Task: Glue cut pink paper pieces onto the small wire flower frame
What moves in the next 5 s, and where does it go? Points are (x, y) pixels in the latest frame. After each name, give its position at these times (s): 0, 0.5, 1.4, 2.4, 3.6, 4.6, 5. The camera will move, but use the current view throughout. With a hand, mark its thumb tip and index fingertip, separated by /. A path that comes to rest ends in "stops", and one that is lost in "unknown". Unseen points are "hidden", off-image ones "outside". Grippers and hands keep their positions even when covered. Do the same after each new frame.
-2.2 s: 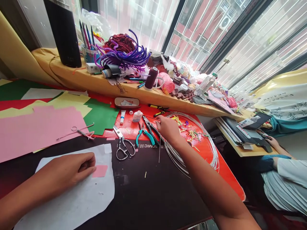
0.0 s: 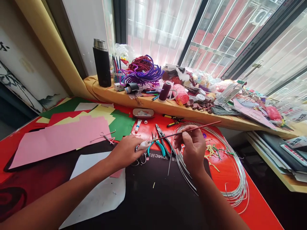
thin red-handled paintbrush: (185, 131) (183, 134) (187, 154) (175, 156) (184, 156) (184, 159) (186, 158)
small white glue bottle: (143, 146) (143, 148) (142, 155) (143, 159) (137, 156) stops
left hand: (146, 149)/(143, 150) (145, 152)/(142, 153) (143, 158)/(143, 158) (142, 160)/(143, 160) (136, 157)/(139, 155) stops
right hand: (183, 131)/(185, 131) (180, 135)/(182, 135) (161, 150)/(160, 159) (152, 154)/(153, 163) (162, 151)/(159, 159) (161, 154)/(158, 163) (167, 152)/(162, 161)

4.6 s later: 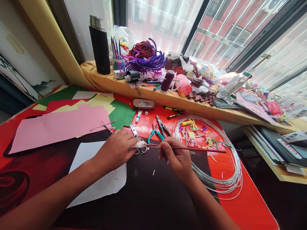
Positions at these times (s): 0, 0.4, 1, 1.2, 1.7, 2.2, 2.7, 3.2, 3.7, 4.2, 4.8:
thin red-handled paintbrush: (186, 148) (188, 147) (187, 147) (187, 147) (188, 148) (187, 149) (189, 148) (187, 150) (184, 154) (185, 155) (160, 155)
small white glue bottle: (139, 145) (138, 145) (138, 147) (136, 146) (134, 145) (136, 147) (134, 146) (135, 144) (147, 116) (151, 116) (151, 116)
left hand: (137, 145)/(140, 143) (137, 145)/(140, 144) (137, 148)/(141, 145) (135, 147)/(139, 145) (133, 146)/(136, 144) (135, 149)/(139, 147) (136, 148)/(137, 148) (138, 147)/(137, 147) (148, 120)/(147, 118) (148, 119)/(148, 111) (113, 156)/(116, 157)
right hand: (163, 142)/(159, 152) (169, 141)/(163, 149) (167, 141)/(163, 149) (168, 141)/(163, 149) (171, 141)/(166, 149) (168, 144)/(163, 151) (172, 141)/(166, 149) (171, 143)/(165, 151) (173, 148)/(166, 155) (176, 148)/(170, 155) (144, 152)/(141, 162)

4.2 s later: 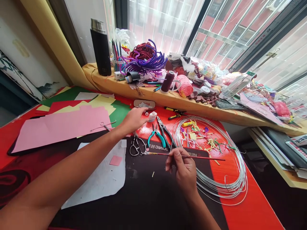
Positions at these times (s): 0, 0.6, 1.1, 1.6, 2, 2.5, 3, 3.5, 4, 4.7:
thin red-handled paintbrush: (185, 157) (159, 156) (147, 153) (145, 157) (146, 156) (148, 155) (148, 156) (149, 154) stops
left hand: (148, 119)/(149, 111) (112, 156)/(115, 156) stops
right hand: (175, 149)/(170, 156) (142, 153)/(140, 162) (128, 152)/(127, 162) (125, 155)/(125, 166) (126, 155)/(126, 166) (129, 153)/(128, 164) (129, 152)/(128, 163) (130, 153)/(130, 164) (129, 154)/(129, 164) (131, 151)/(131, 161)

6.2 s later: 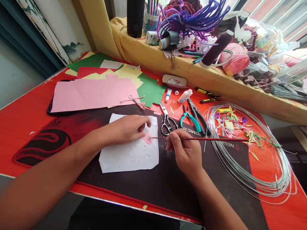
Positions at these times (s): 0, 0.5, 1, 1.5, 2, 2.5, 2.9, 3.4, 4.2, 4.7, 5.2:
thin red-handled paintbrush: (199, 139) (197, 138) (202, 137) (197, 141) (193, 141) (196, 140) (198, 141) (195, 142) (188, 141) (185, 142) (190, 144)
right hand: (172, 133)/(169, 145) (169, 135)/(168, 148) (172, 135)/(170, 147) (170, 134)/(167, 145) (168, 135)/(165, 147) (168, 134)/(166, 145) (169, 133)/(167, 144) (168, 134)/(165, 144) (166, 134)/(163, 144) (166, 134)/(163, 144) (168, 135)/(165, 144)

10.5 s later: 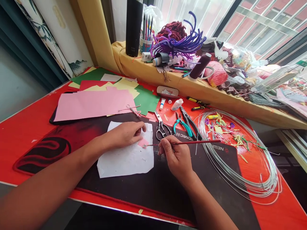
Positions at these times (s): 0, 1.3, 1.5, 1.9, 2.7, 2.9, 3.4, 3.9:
thin red-handled paintbrush: (182, 143) (189, 143) (189, 143) (189, 143) (217, 115) (214, 107) (205, 107) hidden
left hand: (140, 136)/(144, 133) (141, 136)/(142, 138) (141, 136)/(141, 138) stops
right hand: (163, 139)/(160, 150) (168, 136)/(164, 145) (168, 137)/(164, 146) (169, 136)/(165, 145) (200, 108)/(203, 113) (200, 103)/(204, 107) (195, 111)/(197, 108) (192, 108)/(194, 110)

